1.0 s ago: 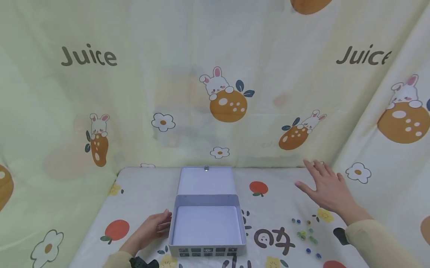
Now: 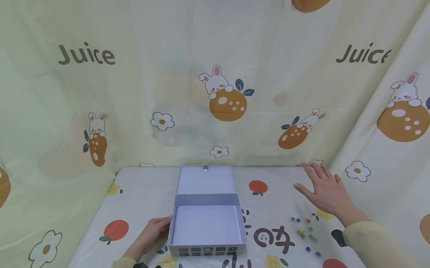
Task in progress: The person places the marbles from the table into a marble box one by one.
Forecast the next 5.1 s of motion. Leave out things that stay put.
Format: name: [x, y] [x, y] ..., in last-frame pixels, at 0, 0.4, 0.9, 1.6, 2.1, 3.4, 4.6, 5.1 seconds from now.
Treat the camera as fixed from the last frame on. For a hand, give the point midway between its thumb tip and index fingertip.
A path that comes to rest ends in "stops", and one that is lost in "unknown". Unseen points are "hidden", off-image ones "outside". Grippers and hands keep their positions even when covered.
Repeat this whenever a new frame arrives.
blue swirled marble: [318, 254] [318, 254] [318, 254] [317, 252] [318, 223] [209, 230] stops
right hand: [302, 173] [319, 182] [331, 229] [320, 252] [320, 220] [235, 199] [308, 246] [308, 240]

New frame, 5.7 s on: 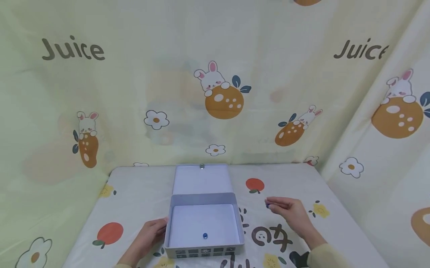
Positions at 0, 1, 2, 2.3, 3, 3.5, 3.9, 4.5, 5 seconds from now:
dark blue marble: [267, 204] [215, 227] hidden hidden hidden hidden hidden hidden hidden
clear teal marble: [312, 237] [312, 237] [312, 237] [312, 237] [312, 236] [310, 218] [262, 201] [219, 202] [210, 233]
right hand: [273, 200] [227, 196] [321, 218] [317, 230] [314, 234] [313, 216] [268, 197] [225, 198] [245, 198]

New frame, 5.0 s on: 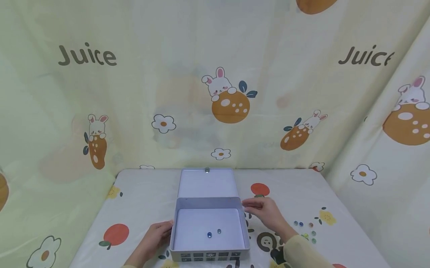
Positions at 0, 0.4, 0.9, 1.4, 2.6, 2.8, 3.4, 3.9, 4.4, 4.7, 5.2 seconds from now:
clear green marble: [314, 240] [314, 240] [314, 240] [313, 239] [247, 203] [232, 203] [214, 234] stops
right hand: [250, 203] [304, 213] [319, 230] [315, 236] [254, 199] [237, 199] [237, 199] [295, 207] [323, 221] [316, 227] [315, 229]

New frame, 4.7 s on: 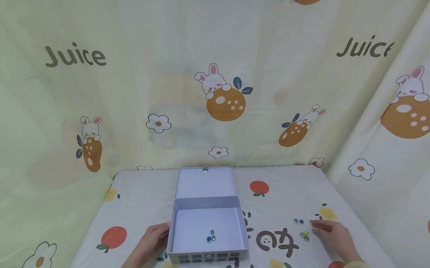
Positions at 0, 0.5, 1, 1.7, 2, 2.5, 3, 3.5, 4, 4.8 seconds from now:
gray-green glass marble: [314, 231] [313, 227] [302, 213] [229, 202] [228, 203] [223, 225] stops
right hand: [316, 223] [315, 226] [304, 208] [235, 198] [233, 198] [241, 199] [299, 204] [316, 212] [312, 217] [310, 210]

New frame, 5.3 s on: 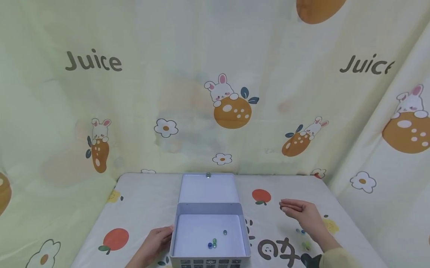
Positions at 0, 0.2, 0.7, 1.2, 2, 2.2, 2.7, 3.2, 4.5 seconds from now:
orange-brown marble: [282, 207] [265, 204] [235, 210] [236, 210] [222, 244] stops
blue glass marble: [303, 232] [303, 232] [303, 232] [303, 232] [303, 232] [303, 232] [303, 232] [302, 230] [245, 212]
right hand: [286, 202] [269, 200] [242, 205] [243, 205] [286, 209] [312, 217] [310, 222] [306, 228] [251, 208]

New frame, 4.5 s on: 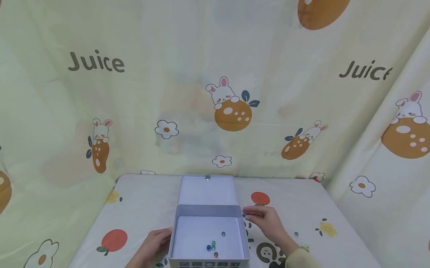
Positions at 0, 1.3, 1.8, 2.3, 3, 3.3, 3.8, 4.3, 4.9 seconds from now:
blue glass marble: [245, 214] [225, 239] stops
yellow-green marble: [306, 247] [306, 247] [306, 247] [306, 247] [306, 245] [305, 238] [274, 219] [234, 214] [201, 244]
right hand: [250, 210] [265, 211] [308, 227] [307, 240] [308, 240] [308, 234] [279, 214] [240, 209] [232, 208]

